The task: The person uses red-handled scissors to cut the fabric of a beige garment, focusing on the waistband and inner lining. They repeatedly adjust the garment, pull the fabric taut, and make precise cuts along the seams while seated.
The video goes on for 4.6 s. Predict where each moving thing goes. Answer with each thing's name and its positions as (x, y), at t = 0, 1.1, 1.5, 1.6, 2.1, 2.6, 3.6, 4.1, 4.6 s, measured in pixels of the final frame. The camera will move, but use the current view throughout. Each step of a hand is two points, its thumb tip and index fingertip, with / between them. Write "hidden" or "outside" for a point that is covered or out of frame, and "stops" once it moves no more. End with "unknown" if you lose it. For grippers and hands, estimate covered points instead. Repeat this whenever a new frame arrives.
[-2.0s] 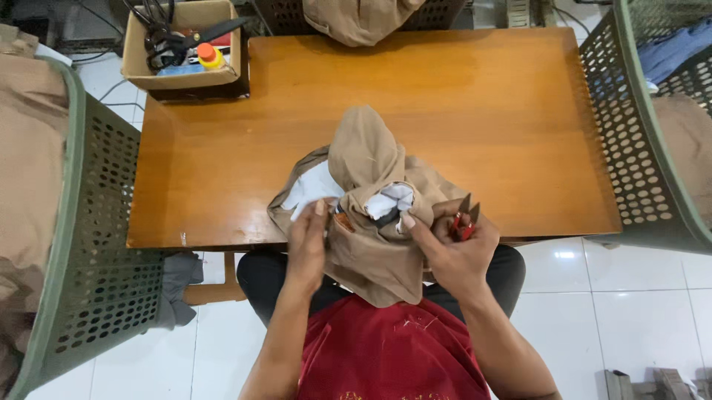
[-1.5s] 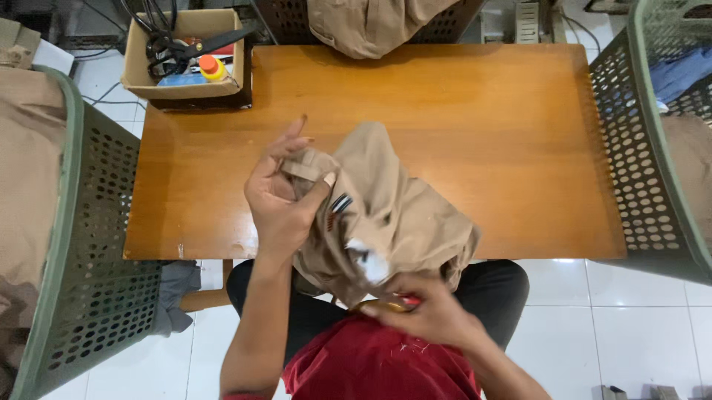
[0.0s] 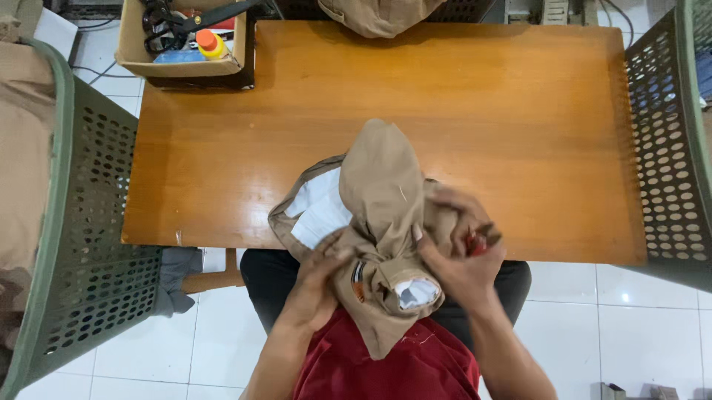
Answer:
beige trousers with white lining: (373, 233) (384, 227) (385, 220) (382, 221) (380, 209) (382, 205) (376, 201) (371, 212) (359, 204)
red-handled thread snips: (478, 241) (514, 226) (527, 221) (485, 184) (468, 204) (514, 207) (469, 208) (466, 130) (430, 181)
left hand: (347, 253)/(347, 228) (360, 151)/(356, 142) (395, 114)/(394, 102) (396, 124)/(394, 107) (354, 234)/(335, 219) (368, 233)/(349, 204) (380, 234)/(357, 202) (365, 242)/(351, 195) (337, 232)/(308, 161)
right hand: (415, 235)/(435, 200) (461, 291)/(526, 297) (439, 220)/(492, 235) (407, 185)/(468, 208) (434, 166)/(455, 214) (465, 160)/(503, 175) (440, 179)/(466, 223) (425, 135)/(468, 159) (372, 184)/(417, 205)

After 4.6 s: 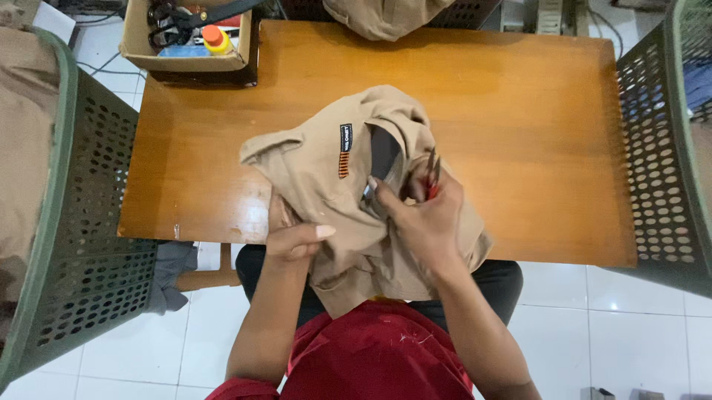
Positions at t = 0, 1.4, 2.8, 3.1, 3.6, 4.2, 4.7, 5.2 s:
beige trousers with white lining: (362, 200) (364, 197) (394, 243) (405, 260) (397, 254) (402, 255) (394, 264) (382, 240)
red-handled thread snips: (432, 178) (451, 277) (595, 250) (464, 134) (535, 126) (617, 137) (530, 130) (542, 122)
left hand: (339, 227)/(311, 156) (322, 226)/(332, 197) (373, 205)/(391, 193) (394, 256)/(430, 226) (360, 201)/(388, 167) (374, 195)/(374, 172) (379, 216)/(379, 180) (312, 170)/(323, 120)
right hand: (374, 180)/(419, 202) (394, 241)/(428, 288) (561, 224)/(586, 251) (460, 157)/(455, 160) (476, 159)/(515, 160) (517, 156)/(578, 175) (505, 183)/(515, 174) (474, 170)/(532, 152)

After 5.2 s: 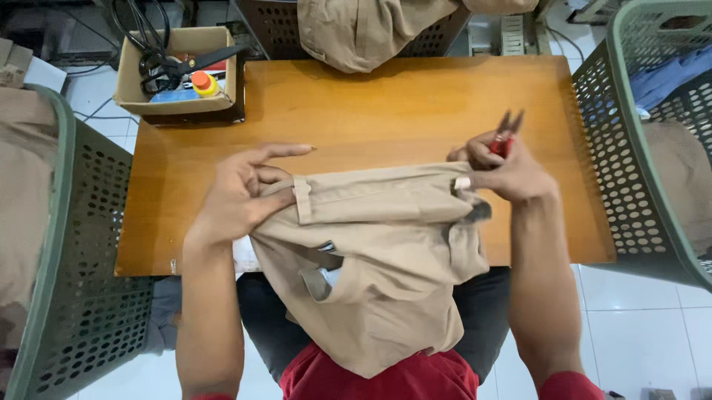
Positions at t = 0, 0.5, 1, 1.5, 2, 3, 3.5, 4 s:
beige trousers with white lining: (373, 256) (365, 225) (380, 265) (380, 269) (379, 267) (385, 249) (386, 250) (373, 246)
red-handled thread snips: (505, 136) (572, 172) (537, 193) (496, 201) (509, 173) (530, 306) (503, 266) (527, 231)
left hand: (301, 196)/(308, 150) (284, 90)/(281, 69) (381, 213)/(385, 198) (385, 225)/(391, 226) (381, 221)/(390, 221) (368, 206)/(382, 204) (371, 212)/(357, 230) (323, 191)/(322, 197)
right hand: (451, 183)/(500, 163) (449, 186)/(525, 203) (446, 213)/(510, 213) (424, 207)/(492, 221) (408, 184)/(471, 201) (477, 328)/(495, 331) (445, 260)/(482, 283) (473, 214)/(497, 215)

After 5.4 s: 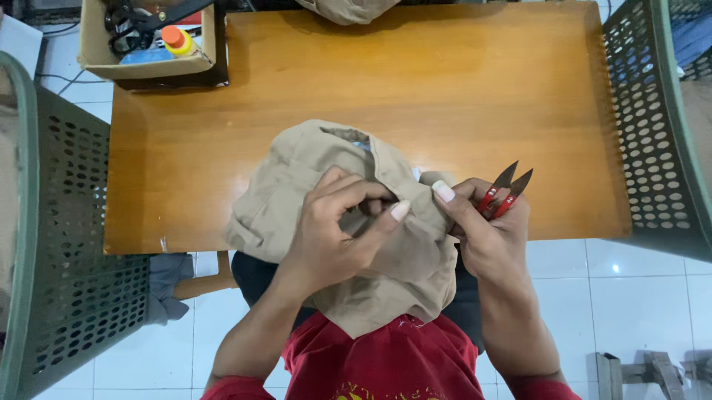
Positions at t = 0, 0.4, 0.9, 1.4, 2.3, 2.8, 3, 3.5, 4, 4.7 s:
beige trousers with white lining: (367, 228) (370, 234) (367, 239) (369, 239) (361, 229) (355, 225) (371, 251) (375, 241) stops
red-handled thread snips: (503, 192) (493, 207) (456, 244) (485, 213) (474, 201) (440, 178) (456, 165) (499, 154) (498, 160) (503, 213)
left hand: (403, 209)/(397, 204) (395, 195)/(389, 208) (396, 191)/(388, 213) (395, 191)/(388, 207) (390, 229)/(383, 217) (423, 249)/(428, 224) (402, 208)/(390, 191) (363, 192)/(375, 174) (343, 193)/(355, 190) (428, 192)/(427, 182)
right hand: (441, 188)/(452, 222) (432, 190)/(444, 161) (404, 203)/(404, 200) (429, 191)/(426, 191) (430, 193)/(432, 167) (422, 181)/(420, 181) (431, 173)/(426, 181) (446, 160)/(450, 171) (442, 165)/(449, 176) (454, 208)/(462, 231)

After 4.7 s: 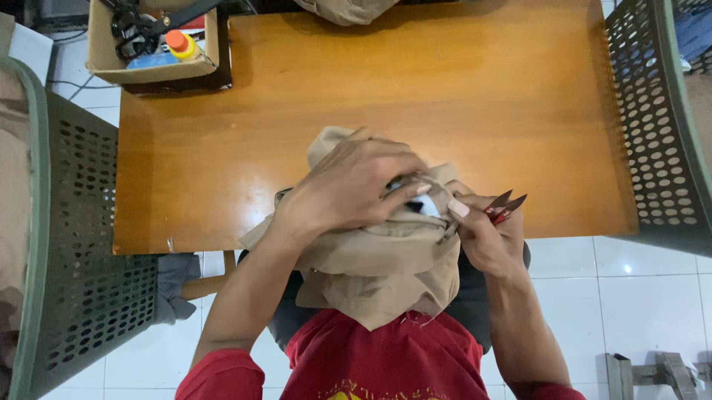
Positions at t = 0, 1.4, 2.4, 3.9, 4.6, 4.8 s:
beige trousers with white lining: (376, 242) (377, 229) (362, 219) (380, 239) (386, 246) (386, 248)
red-handled thread snips: (503, 209) (511, 224) (463, 174) (514, 180) (529, 169) (526, 172)
left hand: (426, 188)/(425, 179) (421, 225)/(401, 247) (437, 226)/(418, 247) (410, 199)/(427, 180) (409, 198)/(398, 212) (402, 205)/(392, 215)
right hand: (454, 204)/(462, 227) (457, 206)/(455, 216) (448, 188)/(456, 207) (475, 179)/(474, 196) (489, 165)/(487, 181) (482, 165)/(484, 179)

